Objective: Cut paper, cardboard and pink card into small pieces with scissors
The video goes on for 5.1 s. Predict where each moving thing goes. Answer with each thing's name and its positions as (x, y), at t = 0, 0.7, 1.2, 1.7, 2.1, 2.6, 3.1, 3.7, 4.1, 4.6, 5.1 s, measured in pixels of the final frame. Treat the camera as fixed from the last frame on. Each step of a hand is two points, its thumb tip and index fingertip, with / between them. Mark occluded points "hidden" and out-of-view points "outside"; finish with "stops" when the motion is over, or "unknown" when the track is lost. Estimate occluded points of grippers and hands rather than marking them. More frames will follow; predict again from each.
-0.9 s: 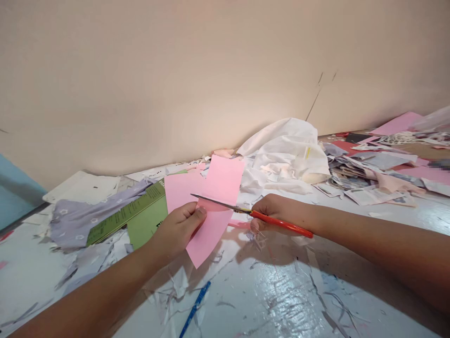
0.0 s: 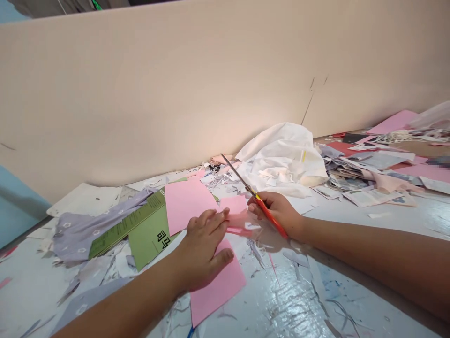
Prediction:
red-handled scissors: (258, 199) (260, 192) (256, 201) (257, 205) (256, 198) (255, 201) (254, 205) (255, 205) (256, 200) (254, 208) (250, 217)
small pink card piece: (236, 212) (238, 219) (220, 209) (194, 191) (197, 192) (179, 189) (207, 194) (217, 208) (200, 198) (197, 197) (205, 199)
larger pink card piece: (216, 284) (202, 270) (202, 287) stops
left hand: (231, 253)/(233, 226) (206, 230)/(215, 220) (207, 217)/(202, 230) (190, 205)/(190, 209) (189, 206)/(186, 214) (188, 204)/(188, 206) (213, 218)/(210, 226) (213, 221)/(211, 230) (205, 213)/(202, 218) (201, 214)/(201, 218) (208, 218)/(205, 223)
right hand: (247, 208)/(252, 211) (249, 207)/(254, 206) (249, 213)/(247, 209) (249, 215)/(249, 213) (252, 200)/(247, 210) (252, 204)/(255, 220) (239, 210)/(244, 221) (243, 215)/(249, 219) (248, 204)/(242, 211) (242, 227)/(243, 217) (239, 227)/(250, 233)

